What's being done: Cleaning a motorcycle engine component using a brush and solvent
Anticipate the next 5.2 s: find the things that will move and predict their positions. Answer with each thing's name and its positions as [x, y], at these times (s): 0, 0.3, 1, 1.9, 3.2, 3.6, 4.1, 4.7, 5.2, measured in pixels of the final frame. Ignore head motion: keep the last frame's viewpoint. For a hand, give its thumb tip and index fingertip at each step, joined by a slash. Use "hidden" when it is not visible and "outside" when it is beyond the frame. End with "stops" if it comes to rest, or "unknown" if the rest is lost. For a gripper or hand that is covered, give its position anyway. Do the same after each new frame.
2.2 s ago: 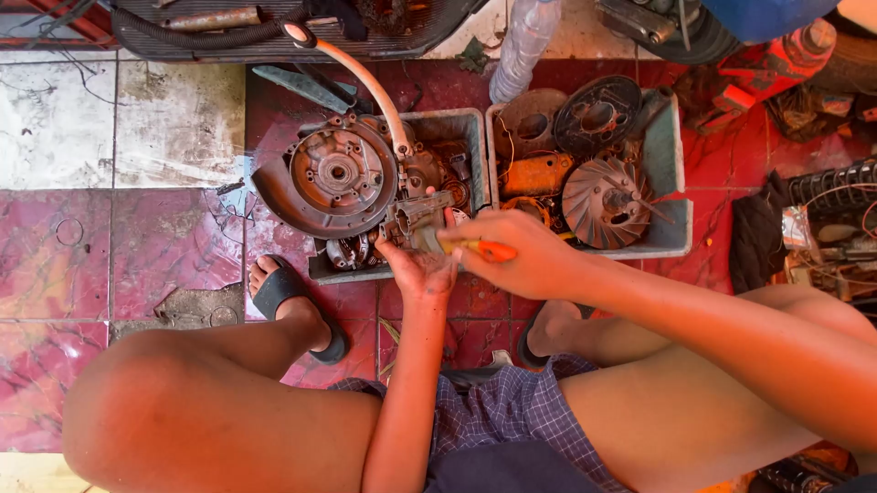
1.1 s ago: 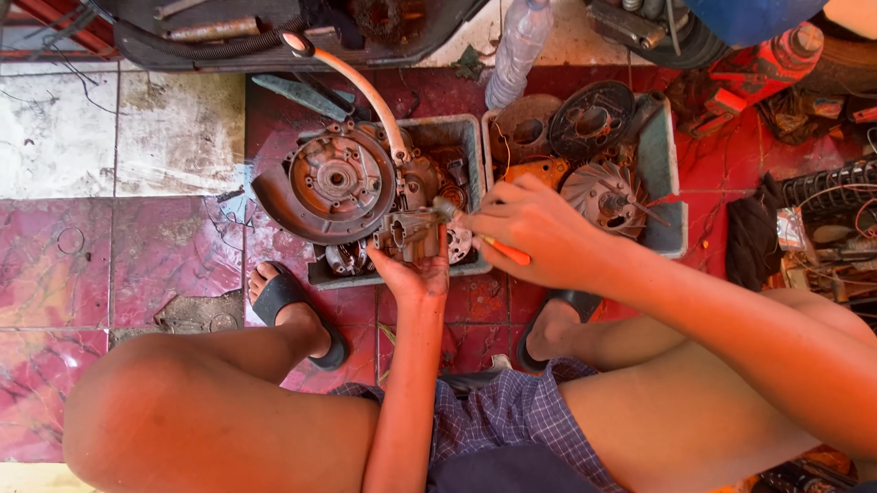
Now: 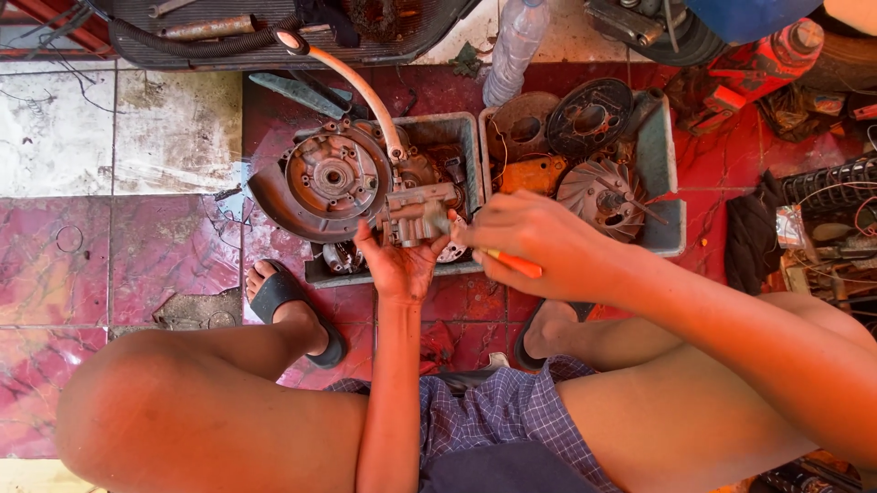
grey metal carburetor body: [415, 215] [415, 216] [424, 221] [416, 224] [422, 217] [424, 215] [428, 217] [431, 225] [428, 228]
orange-handled paintbrush: [484, 248] [480, 255] [477, 256] [489, 239] [486, 228] [472, 274] [472, 269] [475, 252] [484, 198]
left hand: [360, 221]/[400, 196] [377, 212]/[413, 209] [396, 215]/[427, 215] [387, 215]/[417, 212] [388, 211]/[417, 208] [390, 205]/[421, 207] [395, 205]/[433, 207] [404, 218]/[425, 219] [402, 213]/[424, 211]
right hand: [479, 255]/[464, 252] [477, 261]/[468, 251] [477, 264]/[470, 252] [477, 242]/[457, 238] [478, 226]/[453, 213] [464, 280]/[454, 270] [470, 281]/[463, 263] [461, 253]/[465, 254] [476, 198]/[454, 191]

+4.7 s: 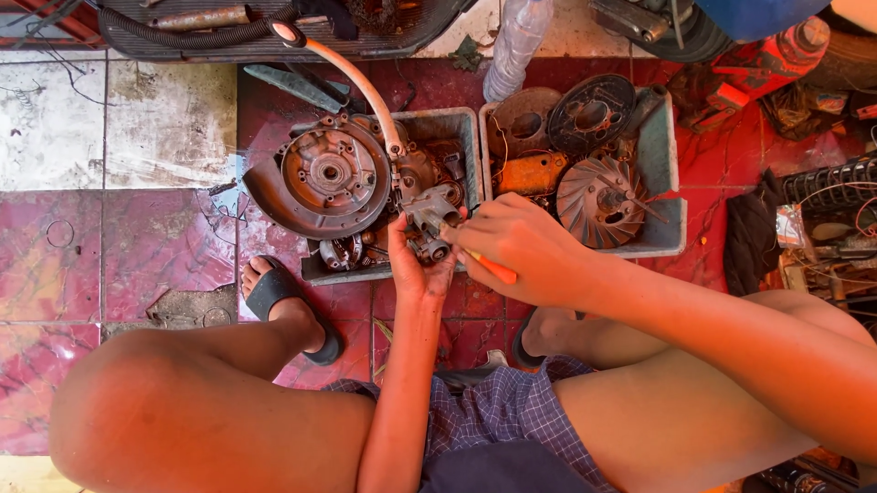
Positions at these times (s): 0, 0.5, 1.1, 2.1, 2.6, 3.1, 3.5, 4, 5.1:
grey metal carburetor body: [430, 223] [427, 226] [433, 221] [422, 217] [420, 215] [419, 215] [419, 212] [423, 215] [416, 213]
orange-handled paintbrush: [476, 253] [486, 199] [490, 237] [481, 245] [480, 251] [473, 236] [469, 245] [470, 230] [458, 264]
left hand: [403, 216]/[424, 217] [400, 211]/[423, 209] [402, 211]/[432, 207] [394, 213]/[426, 200] [386, 213]/[422, 198] [387, 216]/[421, 202] [388, 212]/[422, 201] [391, 208]/[423, 197] [400, 219]/[394, 225]
right hand: [461, 254]/[466, 255] [477, 199]/[455, 191] [482, 244]/[469, 233] [477, 251]/[483, 256] [479, 257]/[476, 259] [468, 243]/[465, 244] [463, 253]/[465, 248] [484, 238]/[465, 232] [445, 267]/[442, 263]

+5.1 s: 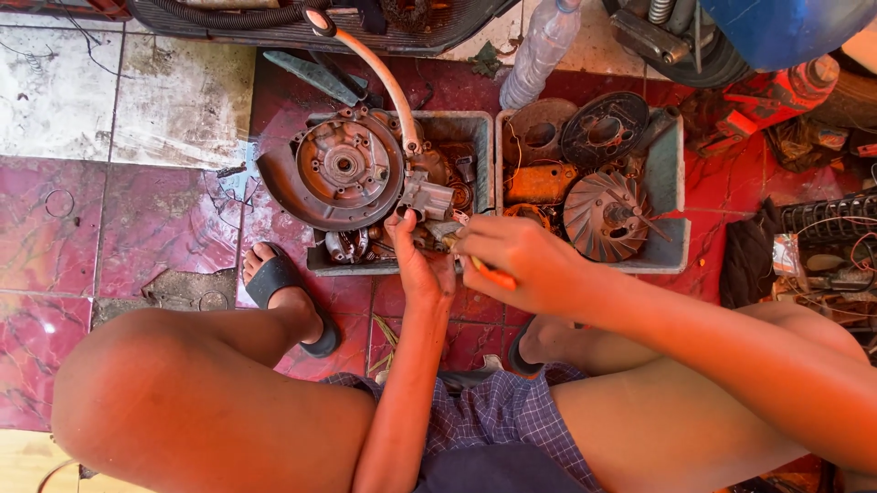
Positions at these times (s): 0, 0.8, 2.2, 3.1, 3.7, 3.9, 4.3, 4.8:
grey metal carburetor body: [429, 210] [436, 210] [450, 207] [438, 215] [427, 210] [426, 207] [439, 212] [440, 208]
left hand: [414, 214]/[407, 219] [421, 208]/[410, 208] [402, 210]/[434, 189] [379, 215]/[406, 195] [384, 199]/[427, 185] [389, 198]/[435, 189] [420, 206]/[449, 200] [421, 200]/[454, 198]
right hand: [463, 263]/[459, 259] [461, 273]/[452, 254] [467, 277]/[460, 262] [477, 245]/[470, 258] [475, 257]/[475, 265] [472, 249]/[460, 248] [467, 270]/[459, 266] [465, 273]/[461, 267]

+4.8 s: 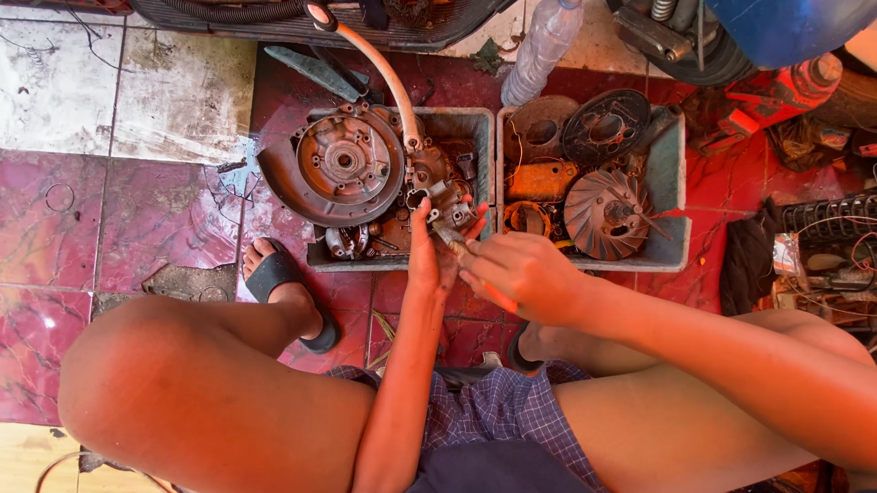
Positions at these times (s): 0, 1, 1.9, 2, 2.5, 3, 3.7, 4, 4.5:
grey metal carburetor body: [443, 207] [431, 209] [430, 209] [430, 210] [424, 211] [430, 222] stops
orange-handled paintbrush: [474, 267] [473, 282] [474, 270] [474, 274] [470, 274] [482, 256] [484, 263] [488, 270] [483, 288]
left hand: [424, 198]/[457, 197] [415, 201]/[447, 197] [421, 214]/[402, 205] [424, 211]/[395, 216] [392, 202]/[429, 190] [400, 213]/[444, 204] stops
right hand: [467, 271]/[463, 265] [465, 289]/[461, 273] [466, 277]/[467, 269] [467, 279]/[469, 274] [470, 289]/[463, 277] [490, 268]/[469, 259] [487, 280]/[485, 269] [486, 285]/[476, 273] [475, 310]/[471, 293]

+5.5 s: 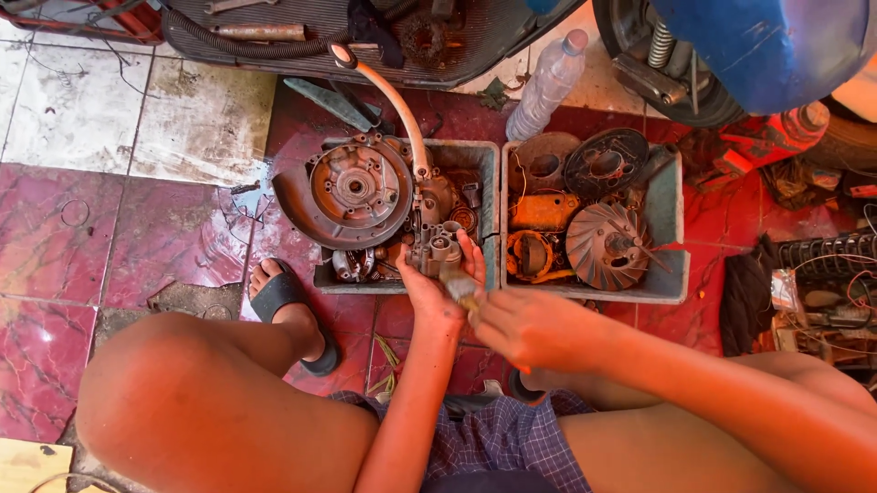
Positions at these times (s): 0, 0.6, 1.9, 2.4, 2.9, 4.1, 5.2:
orange-handled paintbrush: [484, 316] [484, 322] [515, 290] [505, 301] [499, 297] [498, 289] [526, 252]
left hand: [404, 246]/[453, 234] [404, 242]/[456, 230] [399, 237]/[463, 231] [397, 239]/[452, 211] [402, 239]/[457, 213] [400, 243]/[447, 220] [408, 244]/[459, 214]
right hand: [489, 336]/[480, 323] [482, 338]/[479, 326] [507, 302]/[502, 297] [495, 310]/[495, 294] [491, 307]/[486, 291] [502, 297]/[491, 287] [519, 253]/[512, 257]

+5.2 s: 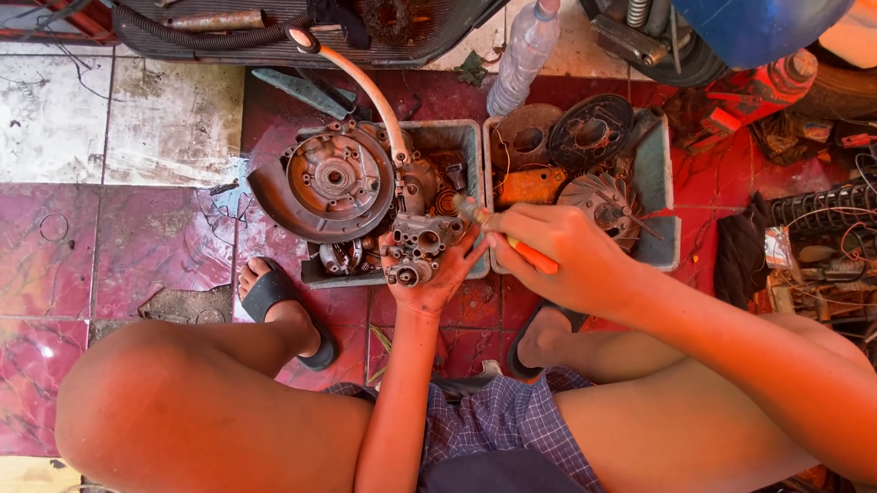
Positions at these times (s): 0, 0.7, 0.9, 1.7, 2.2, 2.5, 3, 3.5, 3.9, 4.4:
grey metal carburetor body: [421, 246] [426, 248] [427, 249] [438, 274] [442, 281] [440, 283] [440, 275] [445, 266] [454, 261] [447, 246]
orange-handled paintbrush: [504, 234] [504, 238] [505, 241] [512, 252] [527, 253] [509, 257] [504, 271] [512, 244] [512, 248] [481, 293]
left hand: [389, 234]/[440, 199] [395, 227]/[447, 197] [396, 236]/[447, 217] [414, 259]/[479, 224] [415, 260]/[496, 231] [412, 271]/[477, 227] [412, 260]/[468, 219] [422, 253]/[458, 209] [439, 247]/[456, 213] [420, 236]/[443, 206]
right hand: [497, 237]/[491, 240] [501, 237]/[498, 246] [499, 241]/[495, 251] [507, 254]/[503, 262] [523, 257]/[518, 277] [497, 260]/[487, 277] [485, 276]/[480, 292] [502, 242]/[493, 258] [494, 249]/[481, 254] [470, 297]/[471, 300]

